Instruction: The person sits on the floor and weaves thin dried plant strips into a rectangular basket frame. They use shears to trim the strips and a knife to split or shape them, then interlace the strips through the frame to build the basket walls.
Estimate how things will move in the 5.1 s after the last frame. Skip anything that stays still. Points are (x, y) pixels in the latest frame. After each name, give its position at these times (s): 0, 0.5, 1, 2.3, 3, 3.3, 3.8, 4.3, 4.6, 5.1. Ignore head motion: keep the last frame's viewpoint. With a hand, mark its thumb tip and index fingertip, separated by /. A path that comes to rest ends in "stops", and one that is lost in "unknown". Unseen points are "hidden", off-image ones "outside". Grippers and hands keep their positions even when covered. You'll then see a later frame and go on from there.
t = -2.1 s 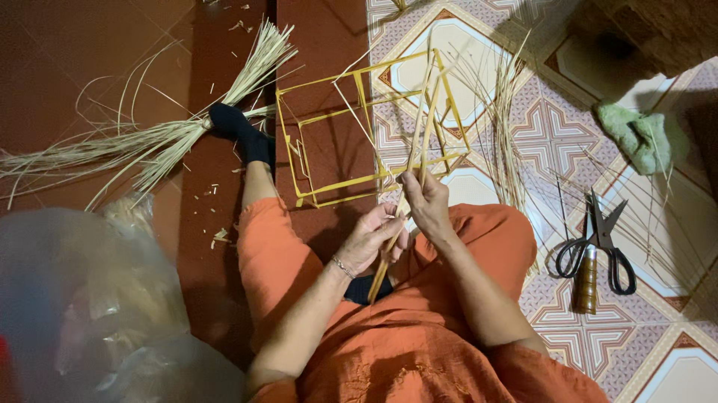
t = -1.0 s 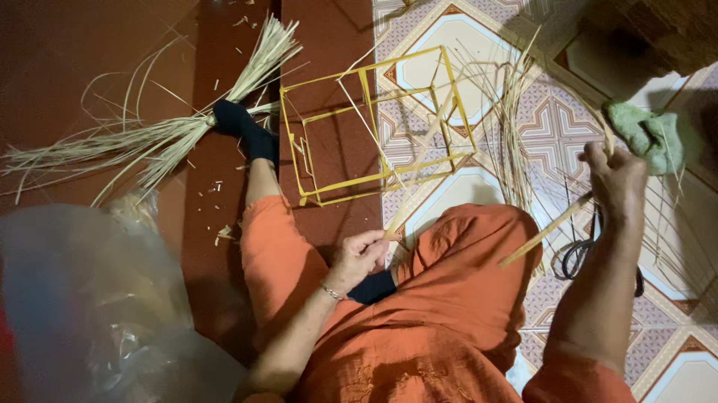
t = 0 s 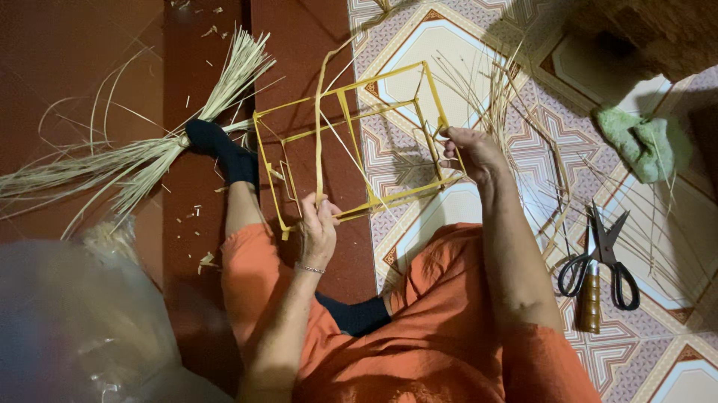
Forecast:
flat tan plant strip: (319, 129) (324, 129) (329, 139) (325, 139) (337, 135) (336, 132) (301, 129) (304, 128) (302, 116) (291, 116)
thin pale plant strip: (346, 149) (346, 149) (346, 149) (346, 149) (346, 149) (346, 149) (346, 137) (358, 179) (330, 175) (312, 163)
left hand: (325, 204)/(323, 198) (328, 213)/(324, 206) (333, 224)/(329, 218) (338, 216)/(335, 215) (345, 215)/(343, 210) (342, 210)/(341, 206) (304, 190)/(309, 177) (323, 157)/(338, 148) (320, 143)/(334, 138) (318, 141)/(319, 152)
right hand: (450, 130)/(445, 134) (447, 127)/(462, 134) (440, 91)/(433, 97) (376, 93)/(382, 97) (353, 95)/(358, 107) (352, 95)/(363, 111) (377, 151)/(380, 153) (387, 214)/(387, 218) (385, 230)/(385, 230) (391, 241)/(389, 242)

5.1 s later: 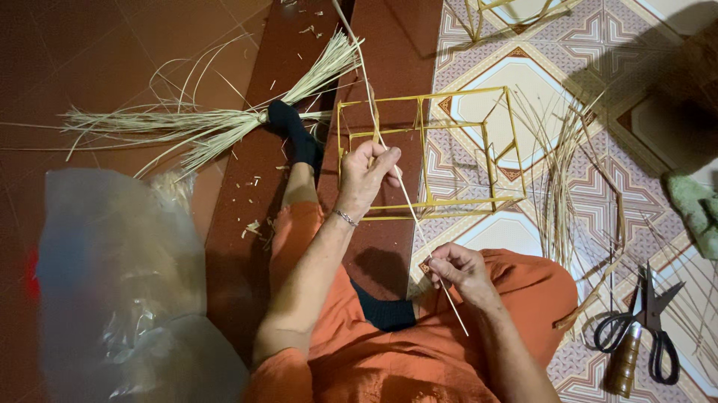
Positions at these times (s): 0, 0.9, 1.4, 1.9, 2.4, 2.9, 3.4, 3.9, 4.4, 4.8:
flat tan plant strip: (376, 123) (375, 168) (415, 159) (415, 216) (417, 201) (411, 194) (435, 264) (436, 269) (406, 239) (405, 238)
thin pale plant strip: (393, 168) hidden hidden hidden (466, 168) hidden hidden hidden hidden hidden
left hand: (395, 151)/(391, 161) (375, 229)/(381, 228) (406, 305)/(401, 307) (368, 245)/(363, 234) (359, 204)/(356, 203) (362, 204)/(366, 198) (358, 205)/(357, 189) (365, 202)/(375, 201) (358, 194)/(376, 201) (360, 198)/(366, 196)
right hand: (434, 262)/(431, 263) (458, 215)/(470, 200) (418, 175)/(403, 176) (426, 224)/(419, 226) (426, 212)/(421, 211) (421, 204)/(418, 201) (445, 271)/(439, 272) (444, 271)/(440, 276) (416, 249)/(410, 251) (416, 250)/(412, 251)

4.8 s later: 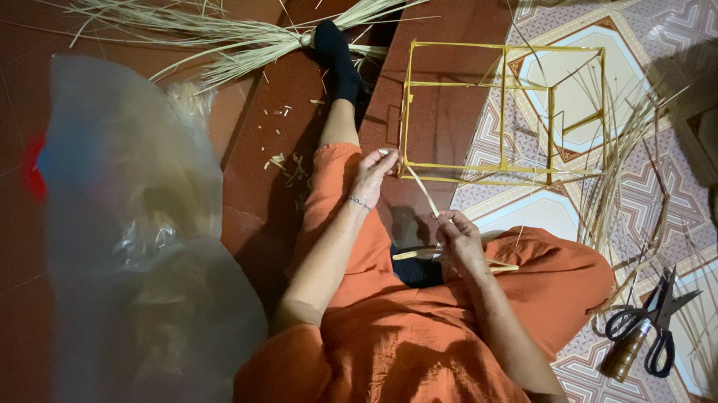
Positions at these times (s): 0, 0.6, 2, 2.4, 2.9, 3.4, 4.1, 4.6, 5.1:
flat tan plant strip: (432, 205) (427, 206) (457, 101) (428, 161) (462, 158) (454, 107) (430, 125) (439, 133) (429, 148)
left hand: (393, 154)/(398, 153) (395, 172)/(400, 162) (407, 171)/(406, 175) (406, 173)/(411, 166) (392, 172)/(401, 165) (408, 178)/(411, 176) (407, 174)/(407, 170) (410, 175)/(407, 168) (402, 180)/(407, 177)
right hand: (441, 218)/(436, 218) (437, 219)/(434, 222) (475, 104)/(468, 127) (418, 204)/(422, 198) (484, 153)/(466, 156) (481, 83)/(474, 102) (436, 183)/(441, 187) (419, 200)/(424, 205) (447, 179)/(438, 181)

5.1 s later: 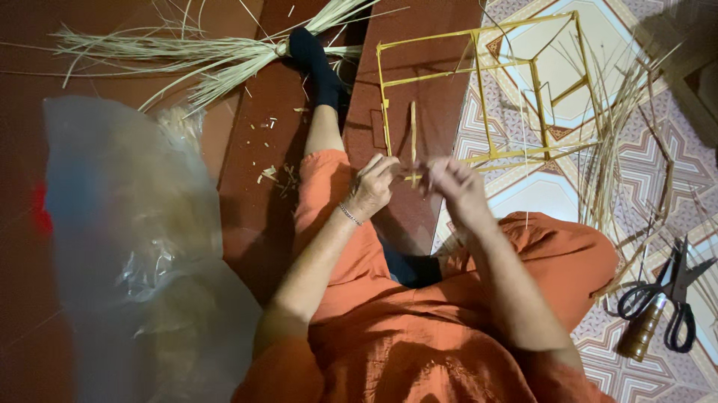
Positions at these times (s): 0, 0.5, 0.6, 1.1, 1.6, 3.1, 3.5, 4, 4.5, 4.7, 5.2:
yellow rectangular basket frame: (482, 96) (481, 96) (483, 96) (482, 97) (474, 97) (467, 97) stops
flat tan plant strip: (414, 140) (459, 104) (420, 99) (460, 105) (445, 109) (428, 158) (416, 187) (432, 190) (437, 169) (447, 163) (467, 134)
thin pale plant strip: hidden hidden hidden hidden hidden (495, 111) (399, 71) (387, 113) (386, 115) (377, 112) (384, 124)
left hand: (393, 175)/(396, 171) (399, 173)/(403, 166) (395, 175)/(403, 169) (401, 173)/(404, 176) (392, 172)/(394, 176) (508, 144)/(494, 150) (416, 99)/(416, 102) (395, 151)/(394, 148) (396, 164)/(395, 156) (397, 167)/(397, 153) (402, 176)/(401, 164)
right hand: (435, 169)/(427, 172) (470, 41)/(432, 54) (475, 27)/(434, 44) (412, 196)/(417, 175) (413, 189)/(424, 168) (390, 232)/(390, 232) (401, 223)/(401, 226) (428, 225)/(425, 232) (453, 185)/(442, 185) (457, 152)/(447, 161) (490, 74)/(450, 85)

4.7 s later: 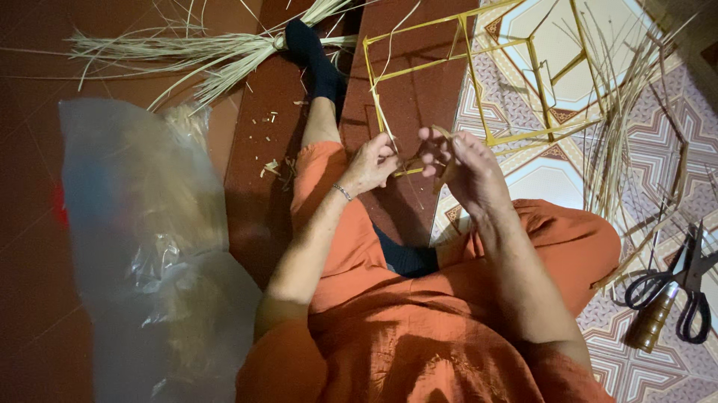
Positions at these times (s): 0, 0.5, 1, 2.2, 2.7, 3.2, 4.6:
flat tan plant strip: (445, 151) (466, 119) (421, 98) (437, 98) (432, 165) (459, 104) (447, 95)
thin pale plant strip: (377, 101) (384, 113) (381, 121) (388, 116) (392, 110) (394, 110) (416, 98)
left hand: (399, 157)/(399, 143) (404, 166)/(402, 154) (406, 167)/(408, 163) (408, 161)/(408, 155) (409, 154)/(411, 148) (408, 155)/(405, 147) (409, 165)/(411, 166)
right hand: (455, 139)/(445, 148) (488, 55)/(448, 69) (419, 191)/(419, 187) (412, 196)/(411, 197) (460, 177)/(452, 189) (482, 69)/(461, 80) (442, 160)/(441, 154)

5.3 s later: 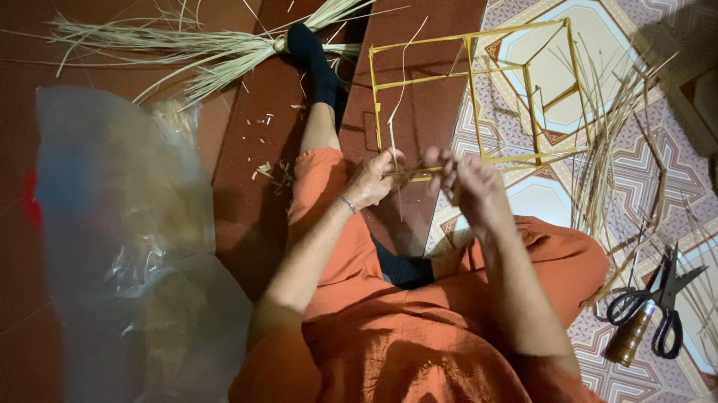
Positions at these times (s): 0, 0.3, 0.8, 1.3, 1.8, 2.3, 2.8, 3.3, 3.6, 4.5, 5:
yellow rectangular basket frame: (473, 101) (473, 102) (473, 101) (473, 101) (473, 100) (471, 102) (471, 105) (456, 106) (456, 115) (450, 108) (449, 107)
flat tan plant strip: (432, 168) (444, 114) (422, 176) (429, 149) (423, 145) (462, 179) (401, 132) (415, 138) (421, 164) stops
thin pale plant strip: (392, 123) (399, 124) (406, 121) (401, 122) (390, 122) (380, 121) (366, 129) (353, 135) (345, 137) (339, 126) (339, 123)
left hand: (400, 175)/(401, 159) (401, 182)/(404, 168) (403, 176)/(409, 175) (404, 173)/(409, 175) (397, 180)/(407, 167) (396, 180)/(403, 170) (397, 184)/(407, 180) (391, 183)/(404, 174) (388, 184)/(397, 179) (382, 177)/(390, 171) (385, 176)/(392, 169)
right hand: (458, 162)/(446, 172) (459, 83)/(436, 91) (430, 175)/(431, 170) (410, 193)/(414, 179) (412, 189)/(410, 192) (472, 126)/(452, 133) (470, 125)/(468, 150) (401, 201)/(402, 192) (453, 207)/(459, 203) (581, 212)/(585, 220) (595, 217)/(596, 220)

